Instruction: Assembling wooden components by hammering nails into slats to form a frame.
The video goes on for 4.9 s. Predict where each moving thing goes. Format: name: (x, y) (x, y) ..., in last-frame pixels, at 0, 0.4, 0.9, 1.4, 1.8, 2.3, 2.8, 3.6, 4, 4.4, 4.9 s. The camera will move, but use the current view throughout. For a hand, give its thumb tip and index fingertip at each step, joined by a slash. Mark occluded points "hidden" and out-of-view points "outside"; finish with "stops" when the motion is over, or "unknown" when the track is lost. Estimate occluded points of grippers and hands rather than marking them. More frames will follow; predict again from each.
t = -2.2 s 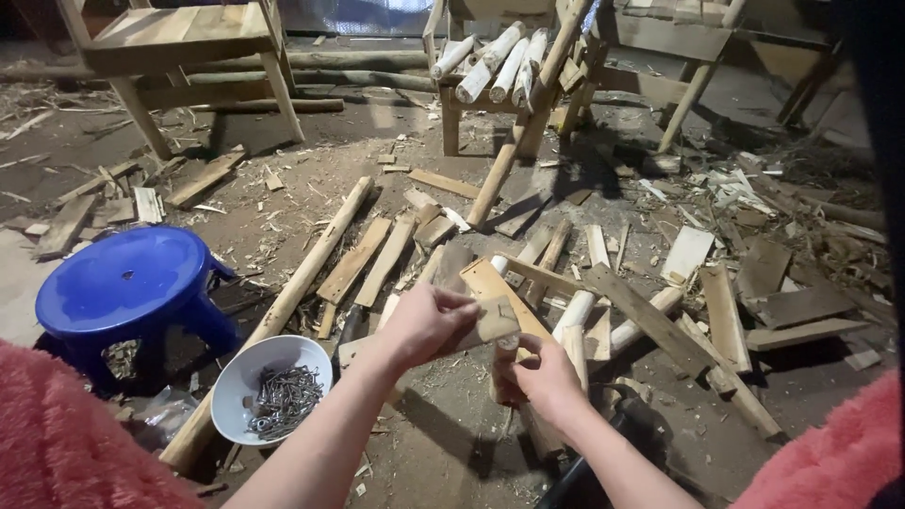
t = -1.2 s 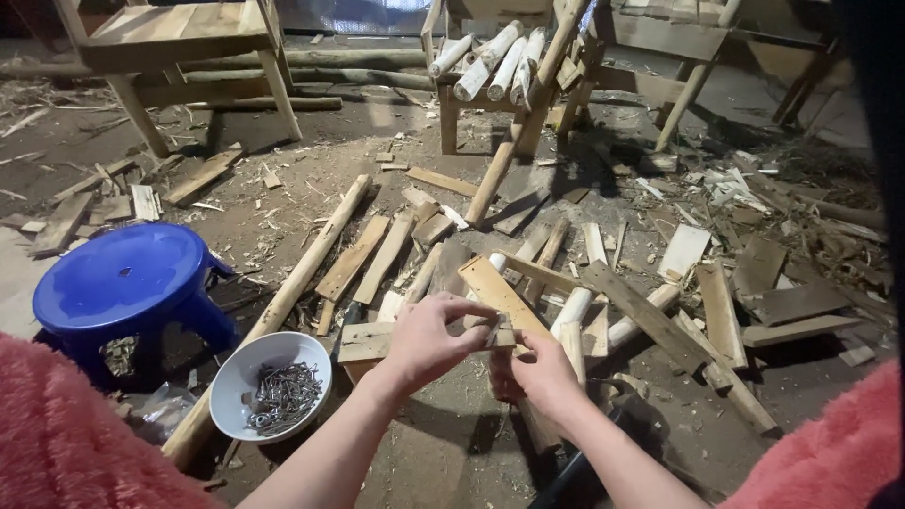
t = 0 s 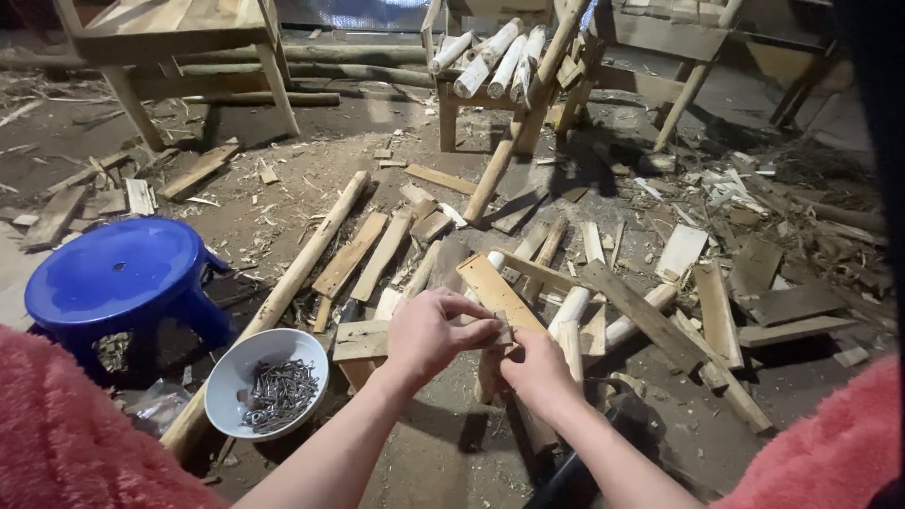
black-handled claw hammer: (560, 481) (560, 481) (560, 481) (560, 481) (566, 477) (601, 460) (570, 353) (493, 303) (499, 322) (487, 344) (498, 354)
left hand: (499, 330)/(485, 325) (502, 333)/(496, 316) (504, 331)/(491, 327) (503, 332)/(492, 325) (510, 353)/(498, 328) (508, 359)/(494, 317) (507, 359)/(484, 320) (499, 353)/(486, 320) stops
right hand: (512, 366)/(500, 353) (505, 368)/(501, 348) (512, 381)/(504, 344) (569, 395)/(618, 422) (586, 446)/(611, 469) (597, 416)/(595, 424) (552, 331)/(575, 268) (519, 289)/(538, 244) (517, 303)/(534, 256) (510, 311)/(522, 268) (519, 320)/(535, 271)

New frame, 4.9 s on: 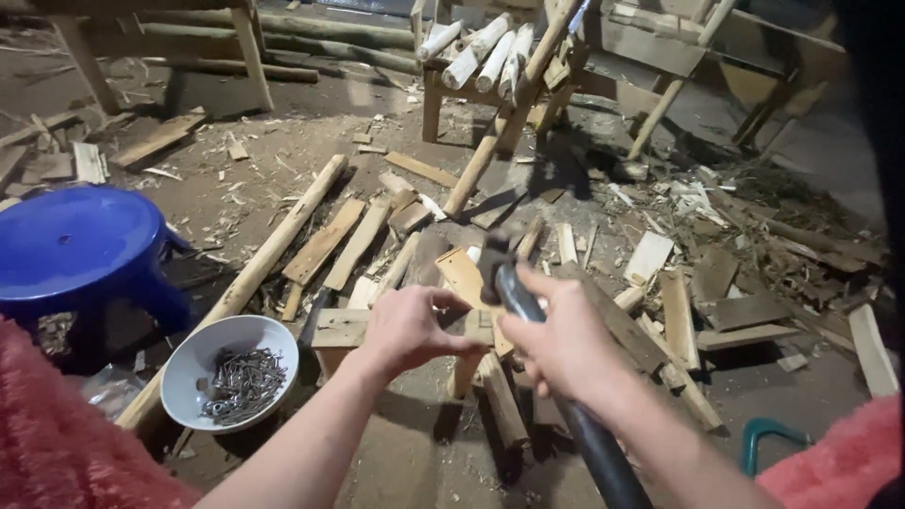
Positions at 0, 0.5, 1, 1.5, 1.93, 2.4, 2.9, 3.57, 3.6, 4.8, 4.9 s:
black-handled claw hammer: (544, 346) (555, 310) (544, 319) (533, 341) (521, 348) (506, 336) (530, 313) (529, 355) (533, 344) (519, 341) (530, 316)
left hand: (482, 350)/(468, 315) (476, 347)/(461, 315) (477, 357)/(455, 321) (465, 347)/(457, 307) (464, 347)/(454, 304) (473, 350)/(459, 316) (471, 353)/(458, 320) (465, 350)/(452, 315) (464, 349)/(451, 315) (471, 355)/(454, 324) (464, 353)/(449, 317)
right hand: (513, 315)/(528, 268) (508, 282)/(527, 230) (505, 303)/(517, 233) (501, 322)/(503, 257) (495, 329)/(489, 274) (481, 310)/(495, 267) (494, 281)/(511, 236) (503, 348)/(498, 293) (503, 329)/(502, 279) (495, 332)/(484, 293) (496, 302)/(491, 241)

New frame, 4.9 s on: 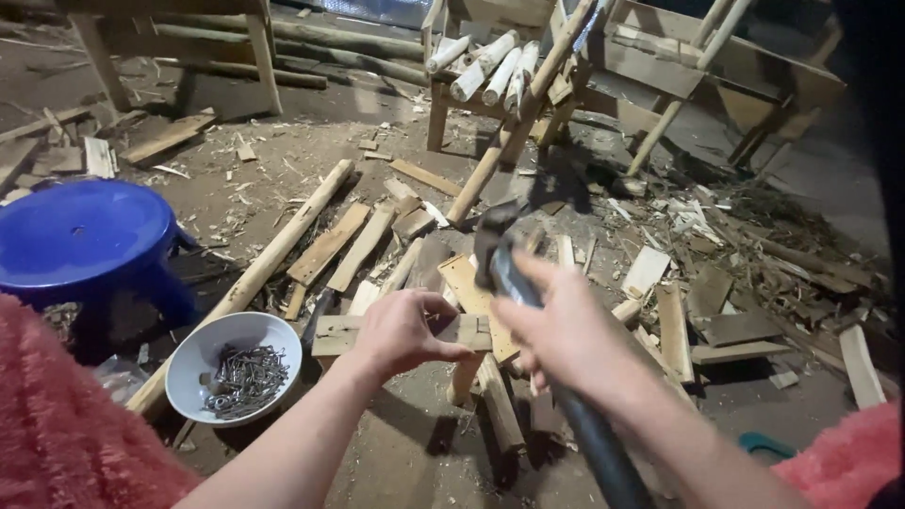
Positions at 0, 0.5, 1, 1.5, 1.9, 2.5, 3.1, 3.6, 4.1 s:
black-handled claw hammer: (543, 328) (557, 302) (546, 337) (535, 360) (550, 344) (547, 357) (546, 338) (584, 300) (554, 307)
left hand: (466, 362)/(453, 326) (468, 368)/(454, 328) (468, 366)/(456, 330) (472, 369)/(459, 332) (482, 363)/(457, 331) (470, 360)/(442, 332) (437, 358)/(425, 358) (439, 363)/(428, 344) (431, 356)/(423, 350)
right hand: (503, 313)/(500, 254) (507, 289)/(512, 225) (507, 305)/(525, 258) (501, 348)/(508, 304) (511, 331)/(510, 281) (506, 331)/(523, 291) (502, 358)/(500, 308) (533, 280)/(556, 228) (492, 266)/(511, 224)

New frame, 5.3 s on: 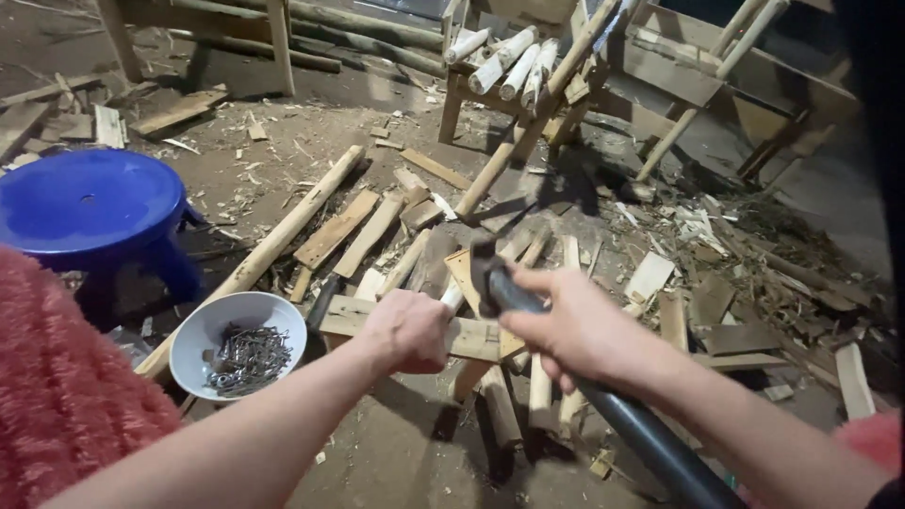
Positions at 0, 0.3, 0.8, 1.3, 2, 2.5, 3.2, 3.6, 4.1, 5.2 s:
wooden slat with attached round leg: (410, 329) (406, 332) (405, 333) (403, 340) (399, 336) (399, 334) (399, 328) (382, 287) (384, 309) (483, 322)
black-handled claw hammer: (563, 346) (569, 314) (579, 297) (576, 310) (558, 342) (572, 323) (615, 272) (582, 421) (556, 459) (581, 486)
left hand: (434, 345)/(428, 342) (430, 341)/(426, 354) (444, 332)/(422, 349) (423, 348)/(419, 356) (438, 337)/(420, 349) (430, 339)/(415, 347) (432, 329)/(415, 343) (412, 286)/(406, 279) (433, 297)/(440, 287) (499, 249)/(505, 240)
right hand: (510, 318)/(513, 276) (515, 284)/(503, 246) (523, 271)/(535, 205) (521, 289)/(522, 240) (511, 312)/(512, 253) (517, 284)/(521, 225) (564, 208)/(586, 150) (575, 401)/(579, 388) (547, 457)/(578, 433) (486, 338)/(488, 345)

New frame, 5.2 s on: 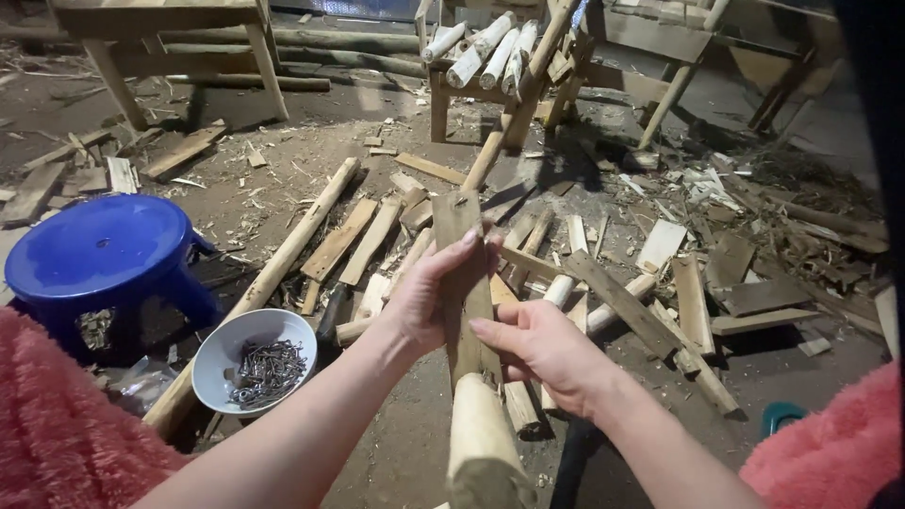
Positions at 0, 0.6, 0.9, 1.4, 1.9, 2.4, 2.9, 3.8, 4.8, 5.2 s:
wooden slat with attached round leg: (468, 311) (468, 281) (441, 275) (466, 350) (473, 358) (458, 383) (458, 382) (509, 374) (512, 364) (471, 335)
left hand: (472, 237)/(481, 228) (446, 227)/(462, 224) (397, 213)/(441, 212) (475, 275)/(494, 289) (485, 250)/(524, 300) (484, 268)/(523, 326) (495, 272)/(520, 326) (453, 443)/(447, 391) (520, 391)/(492, 413) (469, 330)/(446, 345)
right hand: (473, 327)/(477, 334) (488, 329)/(486, 307) (462, 319)/(472, 300) (471, 287)/(486, 299) (501, 295)/(507, 317) (493, 316)/(499, 332) (502, 316)/(500, 324) (554, 337)/(547, 333) (555, 304)/(549, 310) (571, 320)/(564, 331)

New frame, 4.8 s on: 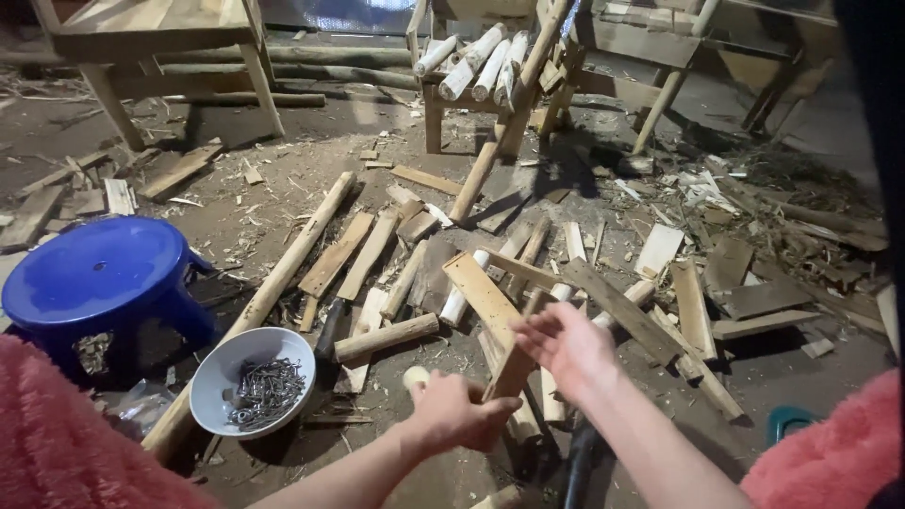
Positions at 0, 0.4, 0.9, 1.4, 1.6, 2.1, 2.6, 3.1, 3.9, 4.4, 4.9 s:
wooden slat with attached round leg: (509, 373) (468, 345) (447, 359) (463, 358) (476, 363) (469, 367) (464, 377) (464, 376) (458, 368) (458, 371) (426, 319)
black-handled claw hammer: (580, 461) (580, 461) (575, 460) (579, 435) (618, 366) (560, 364) (543, 359) (555, 376) (535, 354) (538, 350) (536, 413)
left hand: (517, 400)/(491, 423) (465, 340)/(443, 355) (458, 376)/(441, 373) (464, 376)/(455, 356) (475, 374)/(463, 385) (466, 361)/(451, 383) (464, 374)/(449, 393) (458, 371)/(445, 394) (457, 369)/(440, 391) (455, 369)/(438, 387) (429, 311)/(426, 346)
right hand: (551, 312)/(544, 318) (568, 326)/(561, 338) (567, 460)/(608, 440) (587, 381)/(586, 390) (591, 341)/(599, 337) (548, 335)/(570, 288) (552, 330)/(565, 302) (549, 344)/(568, 310) (555, 319)/(579, 284) (552, 319)/(584, 273) (532, 392)/(544, 368)

